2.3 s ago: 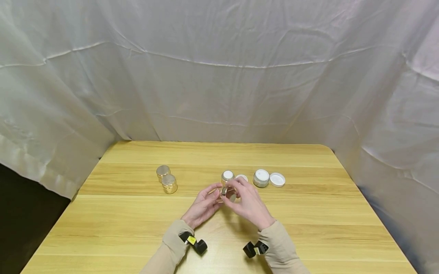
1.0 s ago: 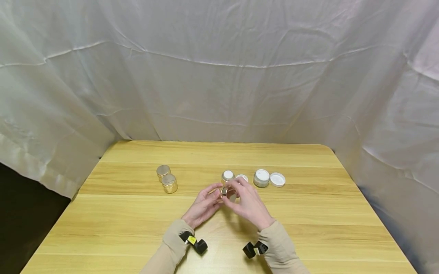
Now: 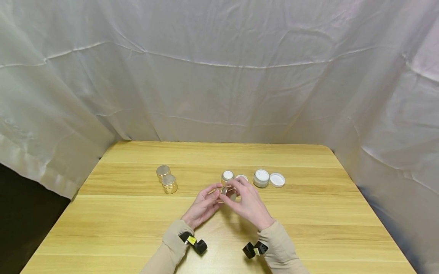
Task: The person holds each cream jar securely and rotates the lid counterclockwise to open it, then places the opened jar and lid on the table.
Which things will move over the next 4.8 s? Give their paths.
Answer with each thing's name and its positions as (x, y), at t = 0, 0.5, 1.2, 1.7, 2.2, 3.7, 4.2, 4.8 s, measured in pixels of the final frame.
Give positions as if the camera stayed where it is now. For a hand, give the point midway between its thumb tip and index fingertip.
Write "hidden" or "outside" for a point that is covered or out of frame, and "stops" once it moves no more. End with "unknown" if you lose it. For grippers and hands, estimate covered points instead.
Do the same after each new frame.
small gold cream jar: (220, 195) (220, 195) (220, 195) (220, 195) (220, 195) (218, 189) (214, 185) (201, 180)
gold jar lid with white lining: (228, 193) (228, 193) (228, 193) (228, 193) (228, 194) (231, 185) (230, 183) (220, 194)
left hand: (222, 189) (222, 189) (222, 189) (222, 189) (222, 189) (217, 182) (213, 181) (206, 180)
right hand: (224, 191) (225, 192) (225, 192) (225, 190) (223, 191) (228, 183) (230, 181) (219, 193)

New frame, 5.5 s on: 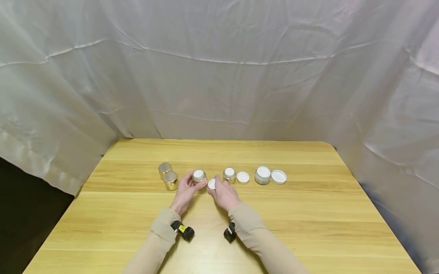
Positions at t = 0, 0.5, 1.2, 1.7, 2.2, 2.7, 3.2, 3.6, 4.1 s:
left hand: (204, 176) (205, 176) (204, 174) (203, 175) (192, 163) (173, 172) (172, 179) stops
right hand: (213, 185) (217, 182) (218, 181) (218, 181) (218, 192) (221, 200) stops

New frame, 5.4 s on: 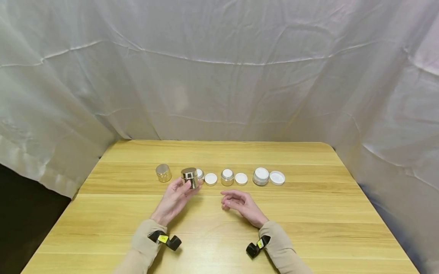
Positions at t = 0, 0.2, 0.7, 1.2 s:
small gold cream jar: (190, 182) (199, 183) (217, 188) (222, 193)
gold jar lid: (189, 173) (200, 174) (221, 182) (227, 188)
left hand: (194, 179) (203, 177) (216, 182) (221, 185)
right hand: (224, 198) (227, 196) (234, 190) (236, 188)

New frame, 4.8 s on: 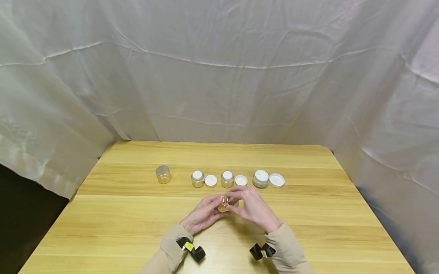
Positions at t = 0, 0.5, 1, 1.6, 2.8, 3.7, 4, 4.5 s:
right hand: (227, 202) (230, 193) (229, 200) stops

